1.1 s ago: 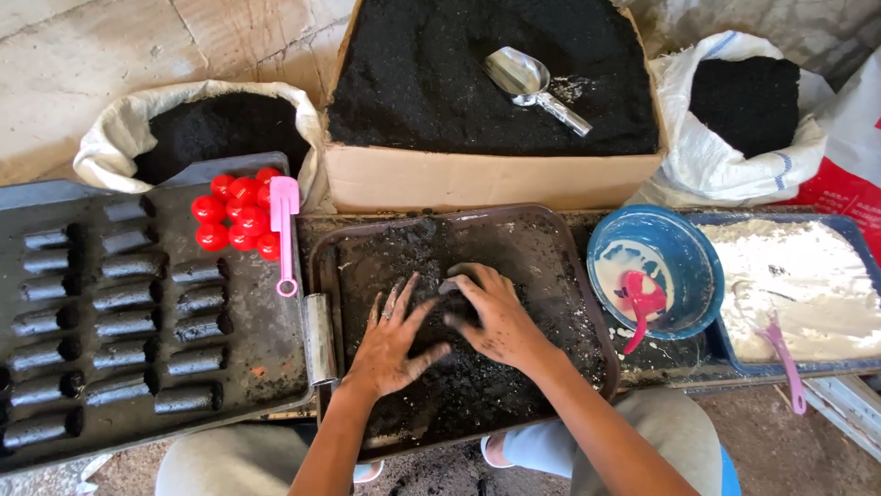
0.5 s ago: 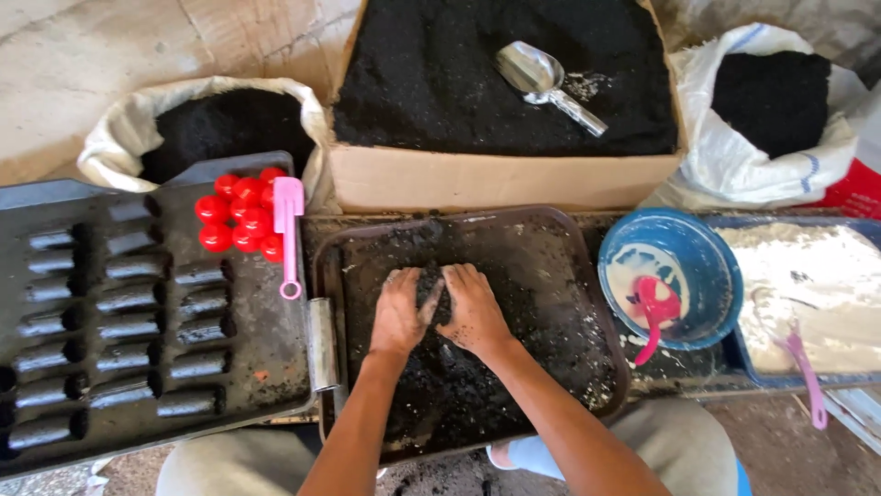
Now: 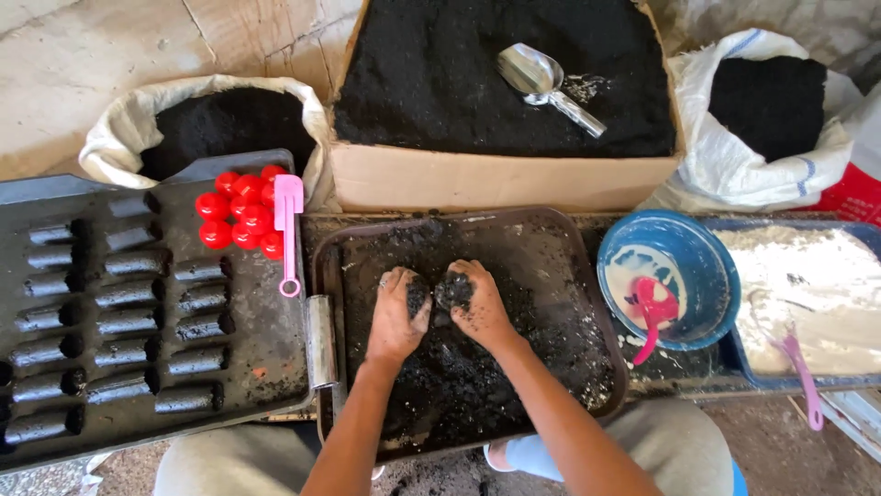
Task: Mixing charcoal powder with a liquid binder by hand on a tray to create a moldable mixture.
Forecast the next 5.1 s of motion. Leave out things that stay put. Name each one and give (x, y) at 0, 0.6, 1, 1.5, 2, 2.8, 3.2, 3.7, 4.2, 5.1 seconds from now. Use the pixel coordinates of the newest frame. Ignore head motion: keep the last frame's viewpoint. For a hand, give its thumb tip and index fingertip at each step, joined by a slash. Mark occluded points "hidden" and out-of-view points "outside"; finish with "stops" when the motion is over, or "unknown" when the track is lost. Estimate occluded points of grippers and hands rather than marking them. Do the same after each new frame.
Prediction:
damp black charcoal mixture: (438, 298) (460, 318) (454, 313) (454, 307) (472, 329) (467, 325) (470, 326) (463, 331) (455, 332) (444, 329)
left hand: (433, 302)/(417, 278) (466, 364)/(445, 266) (432, 335)/(440, 280) (442, 325)/(441, 284) (466, 373)/(458, 296) (434, 319)/(436, 281) (442, 338)/(439, 288) (446, 330)/(449, 296) (449, 330)/(452, 299) (446, 324)/(442, 293)
right hand: (454, 303)/(450, 278) (472, 365)/(476, 284) (475, 340)/(477, 282) (461, 321)/(458, 293) (523, 340)/(512, 298) (506, 322)/(492, 299) (511, 324)/(510, 301) (486, 316)/(484, 317) (471, 291)/(474, 325) (456, 291)/(462, 319)

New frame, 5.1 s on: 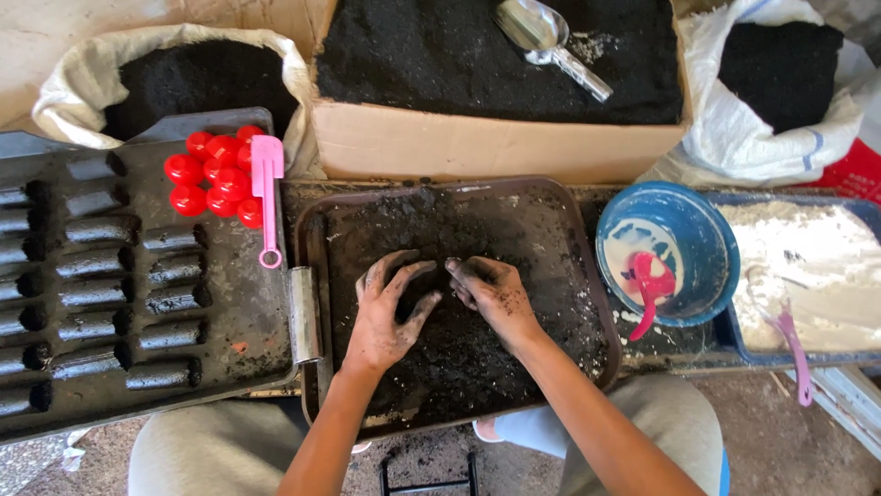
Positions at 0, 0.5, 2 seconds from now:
damp black charcoal mixture: (435, 300) (442, 307) (453, 304)
left hand: (438, 295)/(434, 262) (446, 298)/(438, 275) (445, 300)/(440, 281)
right hand: (449, 261)/(454, 290) (474, 250)/(451, 273) (474, 294)/(472, 284)

